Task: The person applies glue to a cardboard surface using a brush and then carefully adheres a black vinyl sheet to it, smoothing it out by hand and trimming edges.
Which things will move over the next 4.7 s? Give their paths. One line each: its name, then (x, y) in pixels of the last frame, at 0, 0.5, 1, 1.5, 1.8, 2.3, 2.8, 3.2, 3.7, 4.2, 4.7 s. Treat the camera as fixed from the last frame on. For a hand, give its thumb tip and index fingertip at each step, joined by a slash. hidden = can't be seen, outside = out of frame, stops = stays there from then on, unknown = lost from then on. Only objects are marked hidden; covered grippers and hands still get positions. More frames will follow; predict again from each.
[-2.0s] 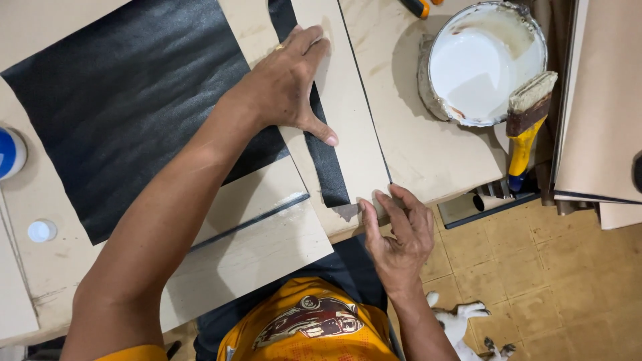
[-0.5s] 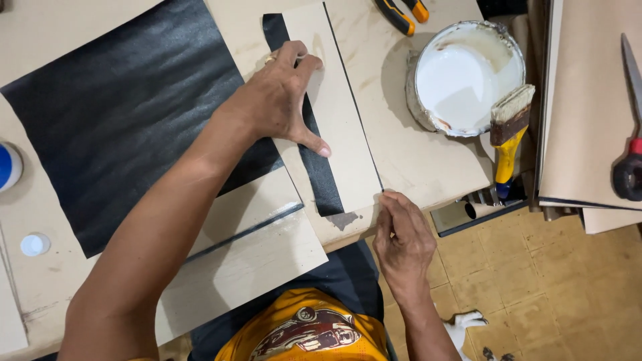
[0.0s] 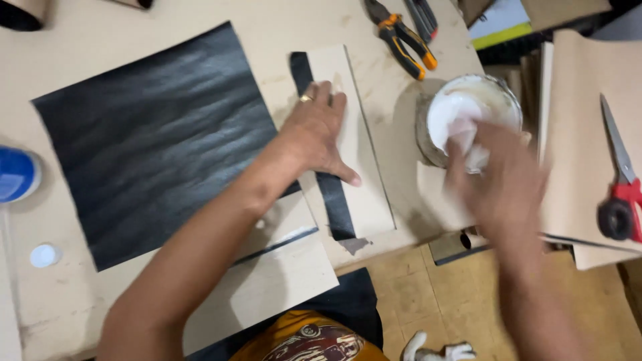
grey utility knife: (421, 15) outside (385, 4) (357, 66) (354, 65) (349, 63) (357, 99) (368, 136) (383, 188) (404, 253) (410, 199)
left hand: (356, 186)/(343, 99) (356, 188)/(341, 90) (357, 186)/(343, 84) (359, 173)/(339, 80) (358, 174)/(338, 79) (359, 179)/(339, 81) (358, 183)/(338, 82) (360, 186)/(339, 83) (363, 189)/(341, 85) (360, 189)/(343, 81) (361, 185)/(342, 74)
right hand: (451, 135)/(452, 124) (417, 9)/outside (390, 19)/outside (364, 83)/(370, 57) (361, 82)/(366, 56) (355, 79)/(358, 56) (368, 116)/(370, 94) (377, 159)/(379, 134) (391, 215)/(394, 185) (406, 288)/(412, 244) (411, 226)/(419, 190)

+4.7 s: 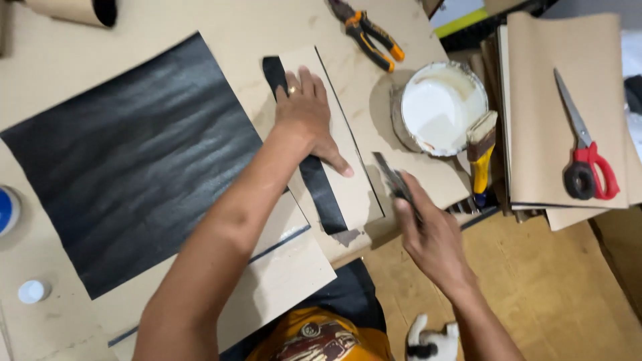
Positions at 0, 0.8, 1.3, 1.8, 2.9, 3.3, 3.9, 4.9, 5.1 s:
grey utility knife: (396, 183) (414, 213) (464, 268) (506, 173) (381, 43) stops
beige cardboard strip: (338, 136) (338, 136) (338, 136) (338, 136) (317, 124) (323, 97) hidden (342, 186) (342, 186)
black vinyl strip: (311, 170) (311, 170) (311, 170) (311, 170) (303, 138) (274, 180) outside (212, 328) (201, 331)
left hand: (348, 177)/(317, 72) (348, 178)/(329, 102) (381, 192)/(392, 153) (416, 265)/(420, 270) (282, 63)/(286, 54) unknown
right hand: (400, 209)/(404, 175) (414, 230)/(416, 202) (459, 283)/(468, 247) (488, 175)/(488, 156) (320, 215)/(358, 159) (371, 157)/(383, 165) (301, 279)/(323, 285) (332, 241)/(337, 230) (323, 239)/(328, 230)

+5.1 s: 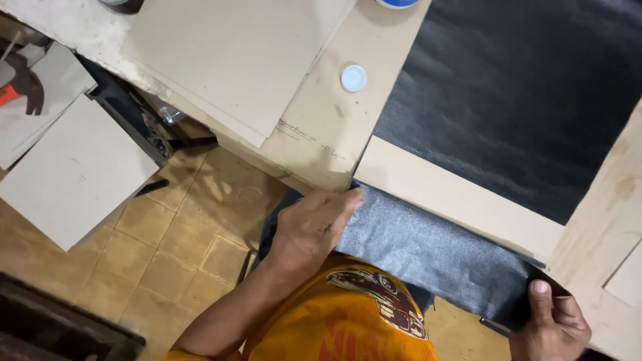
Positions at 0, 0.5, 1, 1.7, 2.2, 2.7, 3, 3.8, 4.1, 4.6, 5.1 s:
black vinyl strip: (436, 256) (439, 255) (438, 254) (417, 255) (423, 249) (418, 246) (417, 246) (416, 245) (416, 245) (426, 248) (434, 246)
left hand: (350, 209)/(359, 194) (352, 203)/(357, 185) (354, 202)/(357, 182) (357, 205)/(362, 196) (351, 198)/(356, 185) (335, 198)/(334, 186) (332, 197)/(331, 184) (331, 195)/(332, 183) (331, 194)/(331, 183) (352, 210)/(374, 196) (438, 262)/(450, 223)
right hand: (538, 280)/(538, 275) (542, 282)/(544, 276) (540, 278)/(541, 271) (533, 288)/(528, 295) (531, 277)/(526, 276) (531, 272)/(525, 276) (532, 270)/(527, 273) (531, 268)/(526, 272) (532, 268)/(526, 274) (528, 265)/(530, 276) (519, 280)/(523, 264)

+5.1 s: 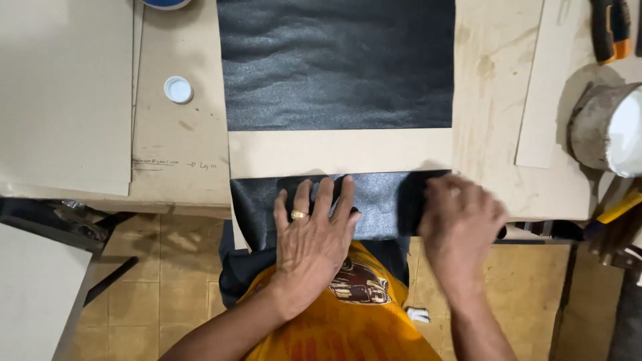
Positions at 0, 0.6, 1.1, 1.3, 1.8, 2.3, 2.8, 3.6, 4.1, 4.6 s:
black vinyl strip: (356, 206) (359, 208) (349, 206) (346, 206) (341, 209) (349, 209) (346, 208) (334, 206) (350, 207) (349, 205)
left hand: (356, 220)/(347, 180) (359, 217)/(353, 178) (295, 222)/(251, 180) (280, 221)/(239, 186) (249, 210)/(228, 187) (236, 200)/(232, 185) (236, 197)/(231, 182) (286, 205)/(282, 183) (287, 208)/(282, 182) (316, 219)/(302, 181)
right hand: (436, 200)/(432, 184) (407, 207)/(421, 180) (406, 208)/(425, 177) (407, 207)/(426, 177) (342, 222)/(343, 195) (294, 225)/(292, 190) (293, 224)/(288, 192) (338, 209)/(355, 169) (425, 201)/(439, 170) (387, 217)/(395, 194)

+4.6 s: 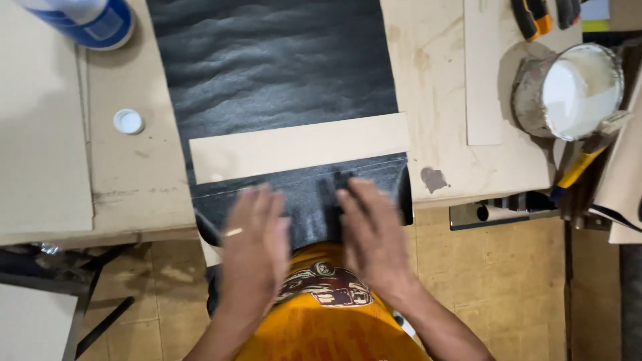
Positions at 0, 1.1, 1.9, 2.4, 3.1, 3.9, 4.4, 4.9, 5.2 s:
beige cardboard strip: (483, 62) (483, 62) (507, 52) (269, 112) outside hidden hidden hidden hidden
beige cardboard strip: (301, 147) (307, 151) (242, 73) (164, 177) outside hidden hidden hidden hidden
left hand: (275, 226)/(255, 192) (227, 189)/(227, 127) (165, 206)/(157, 170) (259, 265)/(251, 219) outside (123, 260)/(114, 257) (263, 232)/(238, 191) (250, 235)/(213, 192) (254, 240)/(224, 204)
right hand: (346, 215)/(348, 190) (392, 160)/(389, 110) (510, 123)/(523, 118) (334, 249)/(330, 205) (268, 258)/(252, 217) (372, 238)/(360, 231) (282, 239)/(289, 189) (398, 204)/(405, 163) (447, 197)/(454, 174)

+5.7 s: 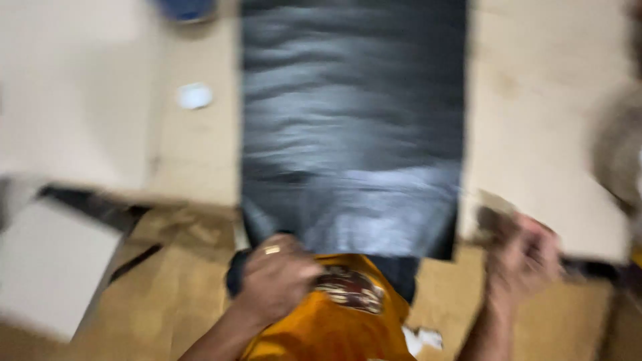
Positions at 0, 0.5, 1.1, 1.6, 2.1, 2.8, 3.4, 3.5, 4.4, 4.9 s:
small white bottle cap: (195, 96) (195, 96) (195, 96) (202, 99) outside outside outside outside (11, 113) outside
white plastic bottle with blue label: (186, 8) (186, 8) (186, 8) (186, 8) (186, 8) outside outside outside (139, 125) (69, 47)
left hand: (306, 264)/(319, 266) (268, 223)/(256, 205) (264, 228)/(232, 187) (213, 119)/(189, 81) outside outside outside outside outside outside
right hand: (521, 220)/(510, 226) (538, 202)/(522, 198) (449, 228)/(475, 199) (496, 222)/(533, 206) unknown

